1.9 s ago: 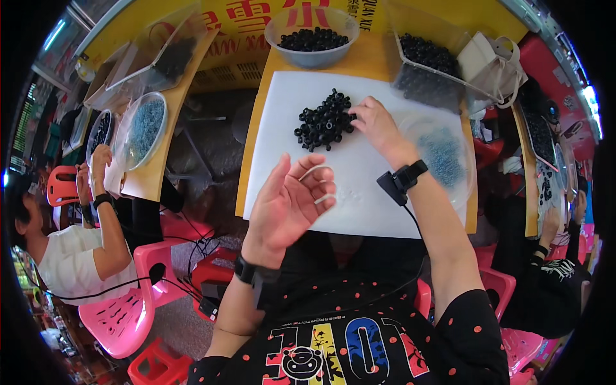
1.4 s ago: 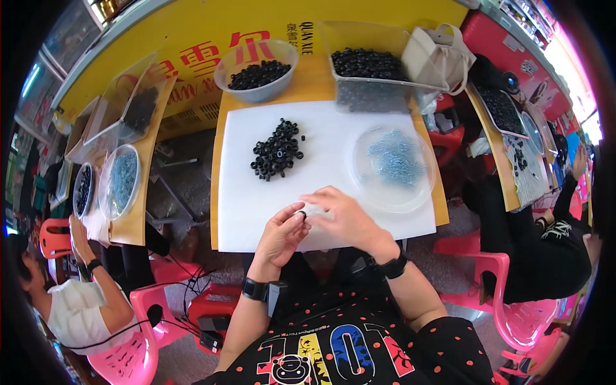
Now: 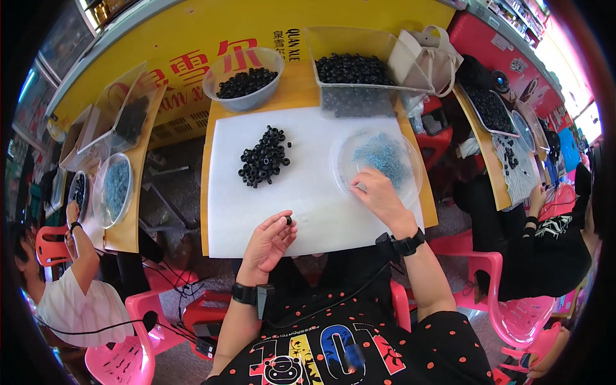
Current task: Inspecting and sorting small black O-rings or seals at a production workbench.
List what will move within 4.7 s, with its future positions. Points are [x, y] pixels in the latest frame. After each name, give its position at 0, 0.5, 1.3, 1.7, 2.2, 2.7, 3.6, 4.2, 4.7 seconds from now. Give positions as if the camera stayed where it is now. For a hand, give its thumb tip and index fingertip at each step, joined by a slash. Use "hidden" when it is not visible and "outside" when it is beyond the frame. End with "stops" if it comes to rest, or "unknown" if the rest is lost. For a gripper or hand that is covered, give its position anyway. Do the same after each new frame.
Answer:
black plastic cap: [289, 220] [303, 215] [287, 218] [281, 212] [283, 205] [289, 210] [292, 214] [293, 214] [299, 228]
small black plastic plug: hidden hidden hidden [290, 147] [305, 194] [306, 209] [297, 215] [295, 217] [302, 230]
tiny light blue ring: [349, 186] [306, 217] hidden hidden hidden hidden hidden hidden hidden
left hand: [281, 219]/[290, 212] [297, 219]/[302, 207] [279, 220]/[287, 213] [273, 214]/[281, 207] [274, 208]/[283, 201] [280, 213]/[287, 206] [285, 217]/[290, 208] [287, 218]/[291, 207] [292, 230]/[290, 202]
right hand: [355, 189]/[356, 184] [315, 221]/[314, 215] [294, 185]/[285, 170] [294, 148]/[293, 143] [309, 197]/[301, 190] [312, 208]/[305, 200] [302, 219]/[301, 211] [301, 223]/[301, 214] [302, 241]/[291, 220]

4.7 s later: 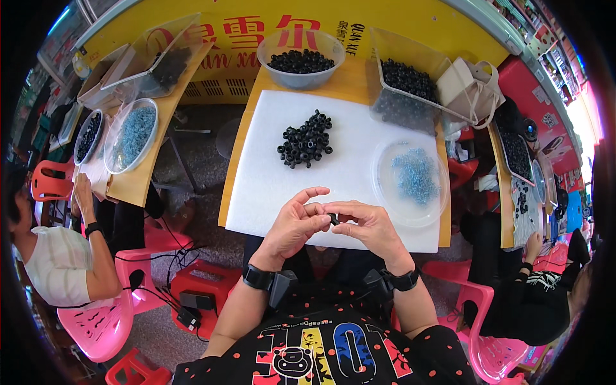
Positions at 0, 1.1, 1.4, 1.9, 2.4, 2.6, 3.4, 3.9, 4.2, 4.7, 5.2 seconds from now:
black plastic cap: [333, 218] [325, 207] hidden hidden hidden hidden hidden hidden [330, 210] [325, 207] [327, 201]
small black plastic plug: [336, 221] [329, 206] hidden hidden hidden hidden hidden hidden hidden [329, 206] [331, 202]
left hand: [327, 218]/[327, 190] [327, 213]/[319, 173] [324, 214]/[319, 180] [325, 217]/[321, 194] [325, 214]/[320, 195] [325, 219]/[322, 202] [327, 219]/[323, 200] [323, 219]/[322, 190] [327, 215]/[331, 196] [325, 211]/[327, 201] [320, 205]/[324, 197]
right hand: [334, 232]/[328, 208] [336, 202]/[336, 179] [310, 165]/[304, 150] [311, 165]/[297, 161] [306, 168]/[294, 171] [307, 173]/[297, 172] [312, 164]/[298, 169] [316, 166]/[302, 171] [341, 164]/[332, 160] [335, 211]/[334, 204] [334, 209]/[335, 195]

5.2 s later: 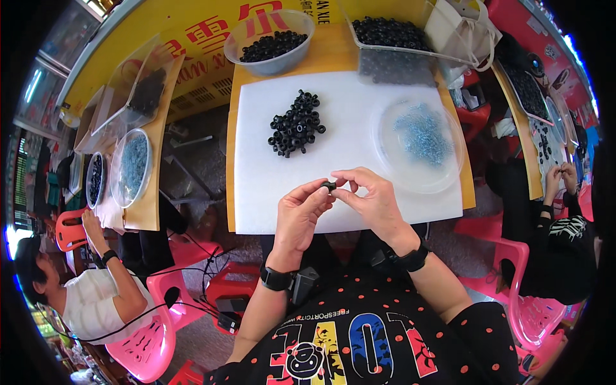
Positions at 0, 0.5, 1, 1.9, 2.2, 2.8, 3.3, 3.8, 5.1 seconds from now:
black plastic cap: [328, 186] [330, 190] [327, 190] [296, 182] [294, 184] [290, 183] [306, 185] [310, 188] [299, 193]
left hand: [321, 191]/[325, 181] [326, 196]/[328, 185] [321, 194]/[324, 184] [286, 185]/[294, 172] [283, 185]/[295, 179] [278, 182]/[292, 181] [297, 186]/[304, 178] [302, 192]/[306, 183] [292, 197]/[297, 183]
right hand: [337, 193]/[335, 177] [342, 195]/[340, 184] [339, 193]/[341, 185] [377, 176]/[372, 179] [373, 180]/[370, 183] [373, 266]/[371, 262] [391, 144]/[388, 140] [382, 131]/[383, 129] [314, 154]/[313, 147]

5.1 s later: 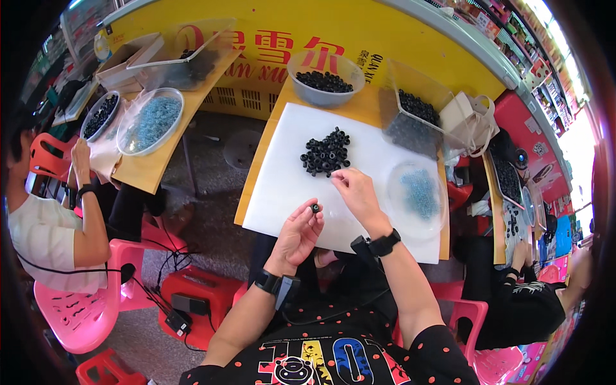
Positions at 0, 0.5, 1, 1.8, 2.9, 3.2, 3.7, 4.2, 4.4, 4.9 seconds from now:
black plastic cap: [316, 208] [322, 212] [327, 220] [329, 221] [336, 235] [338, 241] [348, 222] hidden hidden hidden
small black plastic plug: [329, 175] [340, 199] [337, 222] [337, 222] [338, 237] hidden hidden hidden hidden hidden
black plastic cap: hidden hidden hidden hidden hidden [345, 164] [345, 164] [345, 164] [346, 163] [336, 223]
left hand: [309, 209]/[315, 199] [313, 213]/[320, 203] [319, 221]/[323, 215] [322, 221]/[324, 216] [330, 232]/[336, 215] [334, 240]/[340, 215] [330, 222]/[343, 215] [316, 214]/[328, 212] [316, 214]/[325, 215] [323, 220]/[326, 216]
right hand: [335, 181]/[335, 175] [342, 203]/[337, 192] [341, 228]/[341, 219] [342, 227]/[338, 218] [339, 243]/[337, 226] [339, 249]/[332, 232] [353, 228]/[347, 215] [393, 124]/[393, 124] [348, 165]/[351, 158] [343, 222]/[340, 213]

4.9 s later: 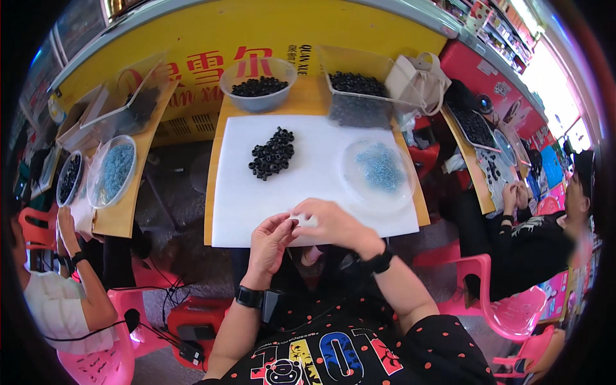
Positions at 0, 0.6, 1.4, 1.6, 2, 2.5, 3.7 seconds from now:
right hand: [304, 217]/[299, 208] [353, 174]/[353, 171] [359, 178]/[359, 171] [358, 177]/[359, 172] [359, 178]/[359, 173] [363, 170]/[363, 168] [344, 168]/[344, 163]

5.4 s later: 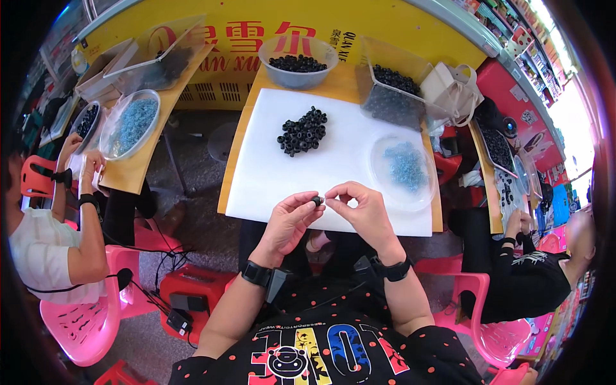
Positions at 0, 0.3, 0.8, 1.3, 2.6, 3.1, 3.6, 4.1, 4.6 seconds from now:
black plastic cap: [317, 200] [319, 202] [312, 209] [289, 185] [305, 192] [311, 202] [312, 203] [348, 149] hidden
left hand: [311, 203]/[315, 193] [312, 205]/[315, 195] [305, 210]/[311, 203] [282, 189]/[286, 179] [298, 195]/[302, 187] [305, 201]/[304, 187] [305, 202]/[306, 192] [289, 185]/[314, 189] [289, 187]/[303, 187]
right hand: [331, 203]/[330, 196] [330, 206]/[328, 197] [315, 204]/[308, 194] [295, 156]/[299, 155] [313, 201]/[314, 192] [313, 212]/[306, 194] [313, 210]/[309, 195] [356, 157]/[349, 143] [331, 146]/[332, 138]

